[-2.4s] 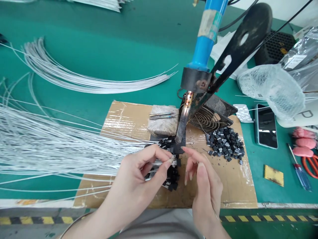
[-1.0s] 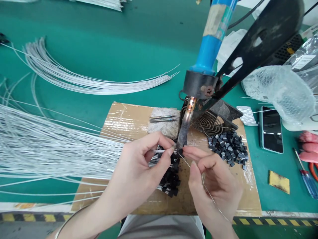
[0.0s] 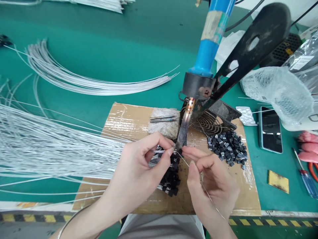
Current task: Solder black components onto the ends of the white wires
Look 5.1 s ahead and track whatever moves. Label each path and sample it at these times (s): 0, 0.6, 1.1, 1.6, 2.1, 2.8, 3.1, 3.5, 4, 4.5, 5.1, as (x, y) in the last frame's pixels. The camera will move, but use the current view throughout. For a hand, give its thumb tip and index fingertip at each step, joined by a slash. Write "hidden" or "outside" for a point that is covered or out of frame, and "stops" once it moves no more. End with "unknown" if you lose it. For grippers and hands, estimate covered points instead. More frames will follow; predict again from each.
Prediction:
thin silver solder wire: (202, 186) (201, 186) (201, 187) (201, 188) (200, 188) (198, 188) (198, 189) stops
right hand: (190, 163)/(192, 175) (188, 164)/(190, 174) (187, 164)/(189, 175) (187, 164)/(189, 175) (186, 164)/(187, 174) (186, 164)/(187, 176) (185, 164)/(187, 175) (185, 165)/(185, 174) (185, 163)/(185, 173) stops

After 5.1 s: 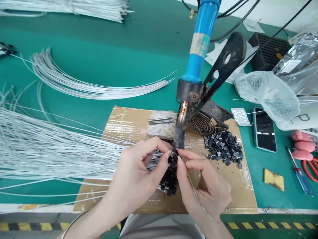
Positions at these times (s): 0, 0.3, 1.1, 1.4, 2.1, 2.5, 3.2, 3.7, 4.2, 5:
thin silver solder wire: (193, 187) (193, 187) (256, 190) (252, 189) (251, 189) (261, 197) (208, 213) (252, 228) (198, 201) (202, 182)
pair of white wires: (157, 154) (156, 154) (140, 171) hidden hidden hidden hidden hidden hidden hidden
pair of white wires: hidden hidden hidden hidden (119, 80) (89, 117) (127, 176) (102, 156) (126, 172) (155, 169)
left hand: (166, 150)/(170, 159) (166, 151)/(170, 159) (144, 167)/(150, 169) (134, 96)/(133, 98) (125, 76)/(126, 84) (101, 117)/(87, 129) (130, 169)/(121, 187) (65, 101)/(42, 125) (122, 177)/(139, 168) (165, 167)/(166, 179)
right hand: (181, 161)/(180, 170) (182, 162)/(180, 172) (238, 153)/(241, 164) (237, 152)/(238, 160) (234, 151)/(235, 159) (252, 158)/(243, 160) (173, 193)/(177, 206) (215, 202)/(214, 215) (170, 183)/(174, 199) (198, 164)/(177, 169)

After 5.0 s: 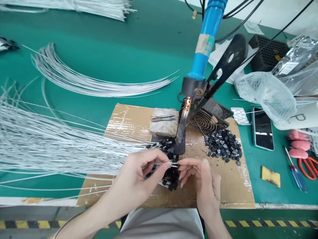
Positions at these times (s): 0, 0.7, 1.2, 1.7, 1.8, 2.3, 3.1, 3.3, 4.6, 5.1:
right hand: (199, 159)/(178, 164) (178, 164)/(175, 164) (180, 164)/(177, 168) (180, 165)/(176, 168) (180, 164)/(176, 168) (182, 163)/(176, 161) (176, 164)/(174, 164) (177, 164)/(174, 166) (179, 165)/(176, 169) (180, 165)/(177, 167)

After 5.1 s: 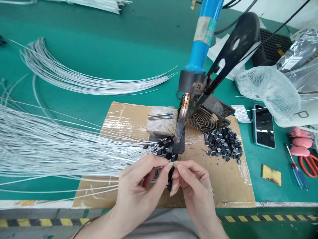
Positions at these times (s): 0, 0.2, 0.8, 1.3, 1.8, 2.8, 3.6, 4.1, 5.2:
thin silver solder wire: (201, 181) (201, 181) (225, 182) (225, 178) (207, 181) (203, 185) (198, 177) stops
pair of white wires: (158, 168) (158, 167) (157, 163) (157, 164) (157, 165) (158, 155) (157, 147) stops
small black component: hidden hidden (207, 154) (199, 160) (176, 162) (175, 154) (173, 147) stops
left hand: (165, 165)/(170, 172) (165, 164)/(171, 172) (164, 161)/(169, 165) (163, 161)/(167, 167) (166, 162)/(172, 169) (169, 153)/(171, 160) (169, 145)/(172, 151) stops
right hand: (178, 165)/(175, 168) (178, 165)/(174, 167) (209, 152)/(209, 155) (199, 157)/(201, 157) (178, 159)/(176, 159) (196, 162)/(194, 175) (183, 158)/(186, 165) stops

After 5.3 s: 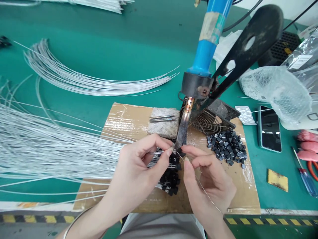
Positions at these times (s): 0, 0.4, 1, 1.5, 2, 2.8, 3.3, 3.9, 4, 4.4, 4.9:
thin silver solder wire: (201, 185) (201, 185) (201, 186) (200, 186) (199, 187) (196, 187) (196, 188) (197, 188) (197, 188) (197, 189) (239, 182)
pair of white wires: (158, 152) (158, 152) (158, 153) (158, 153) (158, 153) (158, 154) (158, 154) (158, 154) (158, 154) (158, 154) (153, 159)
small black component: (174, 152) (175, 152) (175, 153) (175, 153) (174, 153) (175, 153) (175, 154) (175, 154) (175, 154) (174, 154) (169, 160)
left hand: (170, 149)/(174, 156) (169, 150)/(174, 156) (171, 151)/(173, 158) (170, 150)/(173, 158) (169, 151)/(172, 159) (170, 151)/(174, 159) (169, 152)/(173, 159) (170, 152)/(173, 160) (169, 152)/(174, 160) (169, 153)/(172, 161) (154, 165)/(165, 167)
right hand: (185, 162)/(187, 171) (184, 162)/(187, 171) (185, 161)/(187, 171) (184, 162)/(185, 170) (183, 163)/(185, 170) (183, 161)/(184, 168) (183, 162)/(183, 169) (182, 161)/(182, 168) (182, 161)/(182, 167) (183, 161)/(182, 167) (223, 152)/(225, 160)

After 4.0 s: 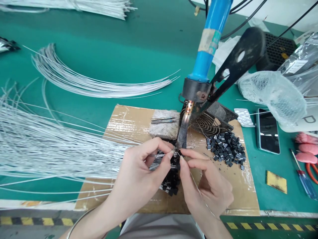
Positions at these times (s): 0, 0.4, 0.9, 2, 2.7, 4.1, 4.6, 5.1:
thin silver solder wire: (196, 187) (197, 188) (238, 182) (248, 185) (249, 207) (209, 197) (201, 205) (210, 187)
pair of white wires: (160, 154) (159, 154) (155, 159) hidden hidden hidden hidden hidden
small black component: (176, 154) (175, 154) (170, 160) hidden hidden hidden hidden hidden
pair of white wires: hidden hidden hidden (123, 86) (111, 166) (94, 147) (156, 176) (158, 170)
left hand: (170, 152)/(174, 160) (169, 153)/(173, 161) (155, 165)/(166, 167) (137, 84)/(136, 86) (107, 165)/(89, 183) unknown
right hand: (183, 161)/(182, 167) (183, 161)/(183, 167) (222, 153)/(224, 161) (233, 153)/(234, 160) (234, 174)/(219, 178) (186, 177)/(187, 191) (178, 179)/(176, 189) (208, 166)/(181, 168)

